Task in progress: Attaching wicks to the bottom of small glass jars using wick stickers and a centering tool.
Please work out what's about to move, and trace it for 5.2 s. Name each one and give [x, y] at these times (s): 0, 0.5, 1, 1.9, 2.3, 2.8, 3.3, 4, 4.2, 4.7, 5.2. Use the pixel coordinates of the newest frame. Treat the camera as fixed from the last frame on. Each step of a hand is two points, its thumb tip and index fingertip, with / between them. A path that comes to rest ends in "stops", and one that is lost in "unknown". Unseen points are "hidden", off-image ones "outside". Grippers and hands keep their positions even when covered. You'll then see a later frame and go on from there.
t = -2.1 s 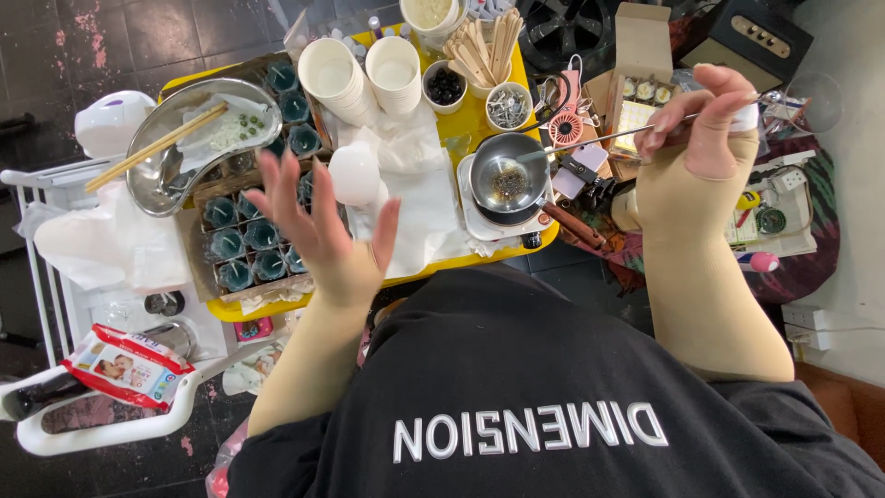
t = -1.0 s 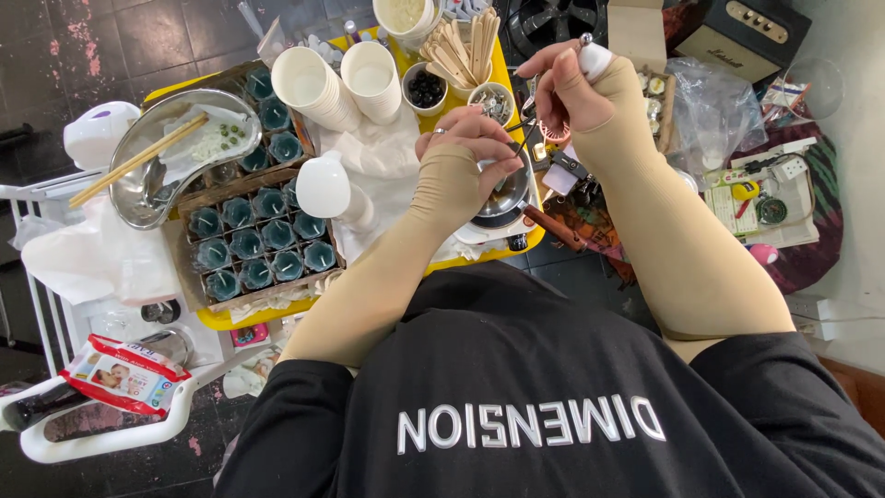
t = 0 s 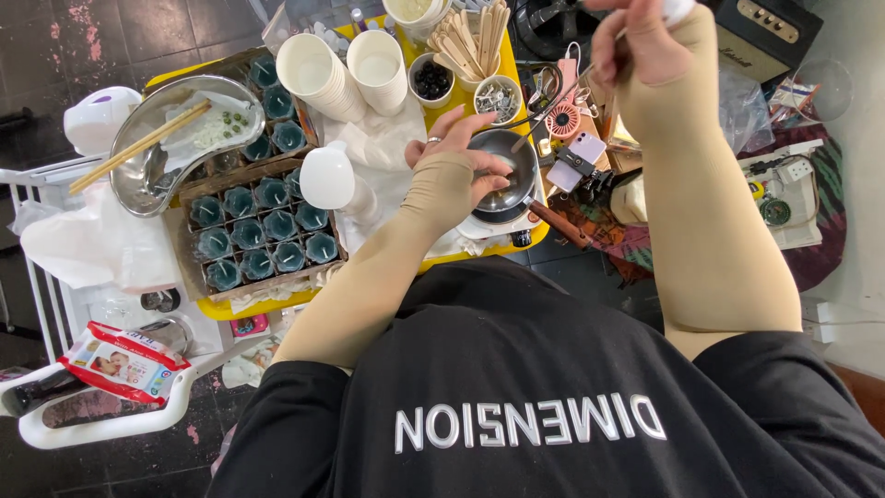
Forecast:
long thin metal stirring spoon: [570, 86] [612, 105] [633, 154] [633, 184] [634, 181] [631, 179] [634, 181] [640, 186] [641, 185] [645, 188] [685, 152]
small steel saucepan with wooden handle: [503, 170] [503, 170] [503, 170] [532, 145] [533, 146] [530, 144] [530, 150] [529, 160] [529, 159] [534, 164] [535, 165]
left hand: [502, 193]/[503, 180] [483, 158]/[490, 167] [497, 203]/[498, 167] [501, 221]/[505, 190] [500, 206]/[512, 168] [510, 182]/[485, 125] [517, 217]/[474, 128] [506, 208]/[447, 109] [501, 205]/[442, 114] [499, 192]/[461, 117] [511, 181]/[502, 140]
right hand: [649, 0]/[603, 28] [713, 64]/[662, 49] [554, 220]/[583, 179] [558, 201]/[578, 195] [558, 202]/[579, 190] [556, 204]/[575, 201] [556, 208]/[577, 202] [559, 218]/[585, 204] [559, 218]/[586, 207] [567, 225]/[590, 209] [605, 203]/[631, 195]

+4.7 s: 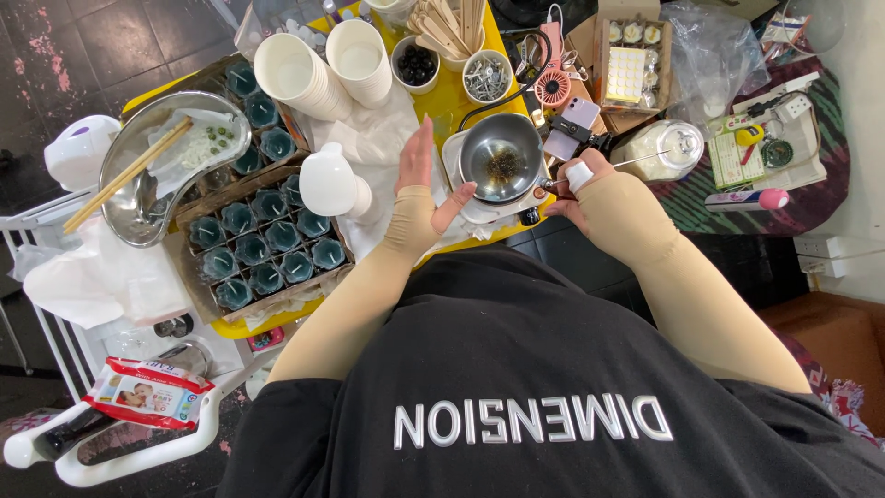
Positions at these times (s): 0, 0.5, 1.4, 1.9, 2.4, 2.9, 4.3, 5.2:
long thin metal stirring spoon: [619, 165] [652, 124] [579, 176] [563, 184] [558, 173] [602, 164] [542, 134] [549, 130]
small steel saucepan with wooden handle: [501, 158] [508, 118] stops
left hand: [474, 189]/[423, 120] [484, 176]/[468, 136] [486, 189]/[446, 121] [484, 191]/[442, 121] [476, 184]/[441, 122] [420, 158]/[454, 144] [458, 119]/[498, 132] [463, 114]/[495, 129]
right hand: [546, 212]/[567, 193] [578, 186]/[605, 174] [654, 177]/[597, 151] [627, 196]/[581, 180] [607, 188]/[565, 177] [718, 162]/[659, 146] [586, 152]/[559, 134] [585, 153]/[558, 137]

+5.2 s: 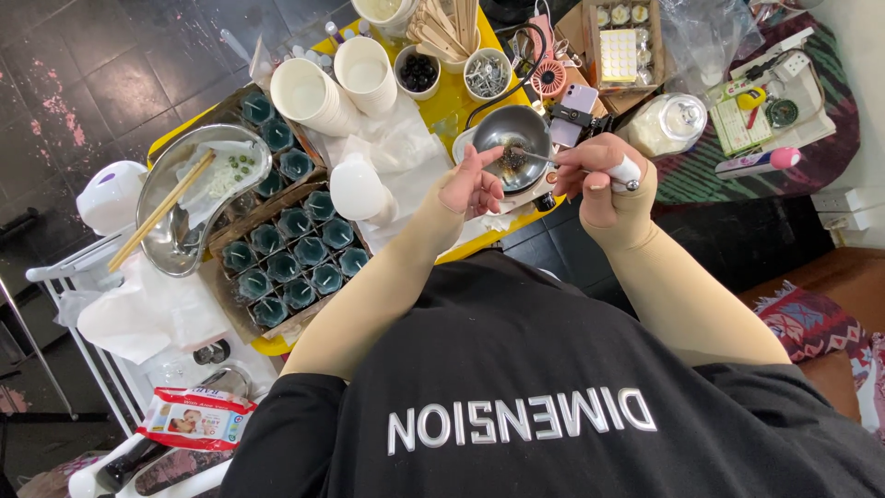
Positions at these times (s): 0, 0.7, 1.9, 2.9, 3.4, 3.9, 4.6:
long thin metal stirring spoon: [556, 162] [590, 165] [637, 183] [607, 220] [618, 232] [423, 292] [341, 277]
left hand: [468, 147]/[500, 152] [461, 148]/[495, 150] [481, 133]/[454, 87] [475, 133]/[452, 89] [453, 242]/[440, 192] [310, 295]/[312, 270] [248, 324]/[237, 308]
right hand: [594, 184]/[565, 165] [647, 170]/[604, 155] [728, 199]/[673, 183] [651, 278]/[616, 247] [723, 259]/[659, 224] [481, 318]/[440, 294] [360, 287]/[364, 274]

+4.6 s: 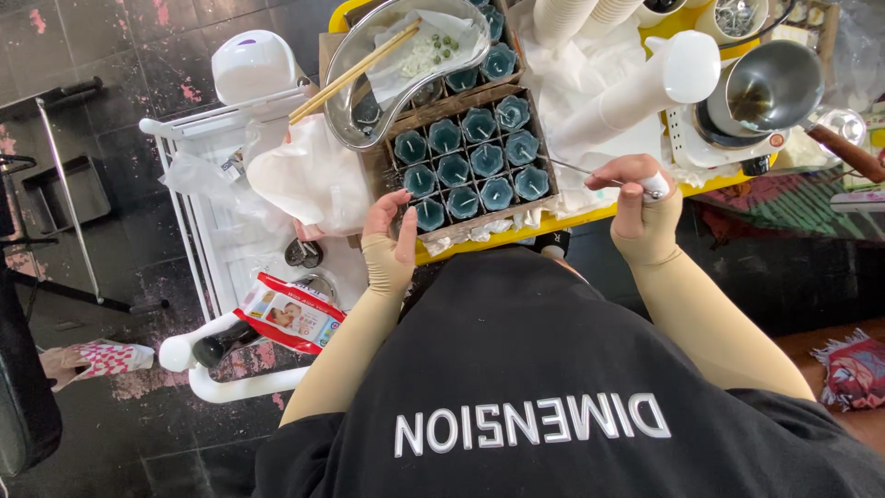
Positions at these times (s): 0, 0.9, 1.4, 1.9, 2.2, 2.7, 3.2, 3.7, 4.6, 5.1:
long thin metal stirring spoon: [588, 173] [558, 172] [555, 174] [559, 171] [562, 165] [556, 178] [563, 151] [560, 150] [531, 123] [547, 121]
right hand: [629, 184]/[607, 177] [577, 173]/[568, 169] [564, 182]/[562, 175] [581, 171]/[571, 168] [577, 164]/[567, 161] [561, 180]/[560, 176] [577, 149]/[574, 156] [575, 149]/[573, 156] [534, 122]/[530, 120] [547, 96]/[541, 99]

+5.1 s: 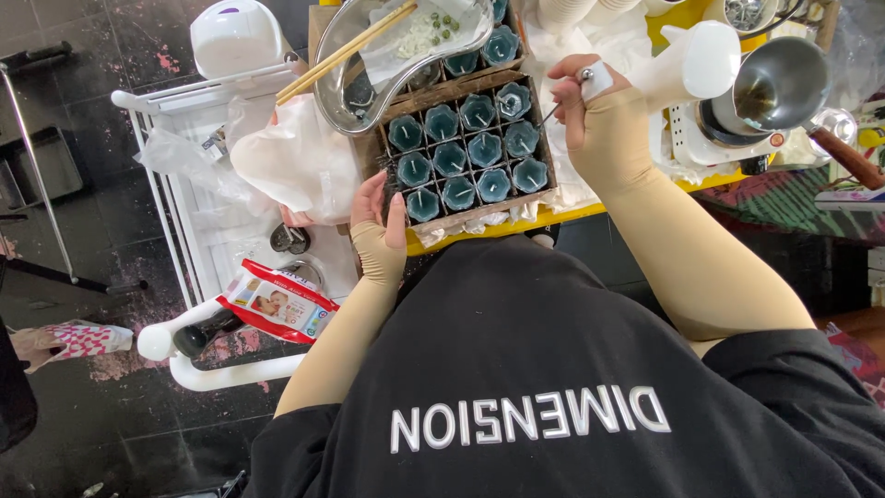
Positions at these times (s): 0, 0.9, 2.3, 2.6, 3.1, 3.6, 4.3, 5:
long thin metal stirring spoon: [557, 105] [551, 85] [570, 169] [539, 149] [535, 150] [530, 150] [532, 151] [516, 111]
right hand: [560, 79]/[553, 81] [546, 47]/[543, 52] [598, 181]/[584, 175] [542, 153]/[533, 148] [535, 156]/[529, 152] [531, 154]/[524, 152] [533, 156]/[528, 154] [520, 109]/[507, 109]

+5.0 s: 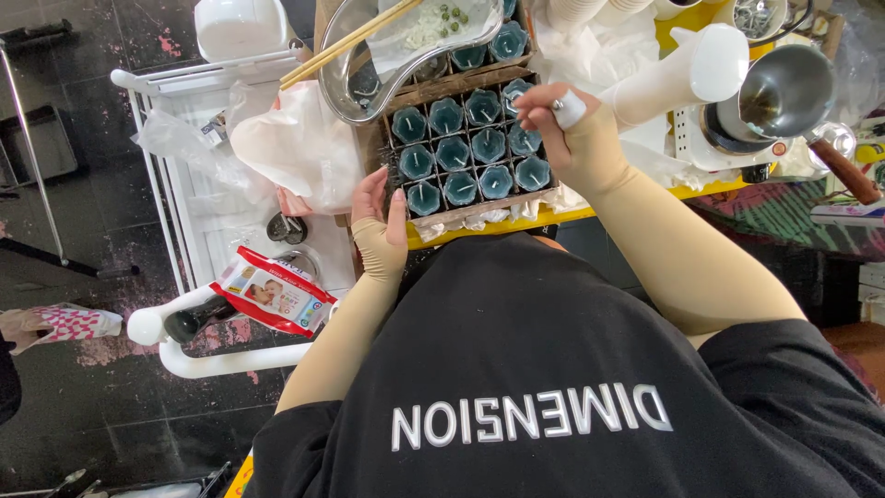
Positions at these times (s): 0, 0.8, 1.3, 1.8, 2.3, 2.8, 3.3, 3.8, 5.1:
long thin metal stirring spoon: [532, 108] [636, 148] [814, 203] [763, 183] [749, 175] [812, 164] [771, 166] [774, 164] [830, 166]
left hand: [399, 194]/[383, 170] [399, 197]/[381, 171] [568, 219]/[576, 206] [690, 104]/[703, 51] [679, 90]/[693, 39] [686, 89]/[695, 39] [692, 91]/[699, 36] [689, 92]/[696, 37] [687, 94]/[692, 38]
right hand: [536, 106]/[523, 106] [705, 134]/[670, 125] outside [735, 231]/[743, 216] [728, 246]/[745, 226] [792, 222]/[814, 201] [739, 238]/[763, 208] [755, 223]/[764, 201] [838, 192]/[847, 184]

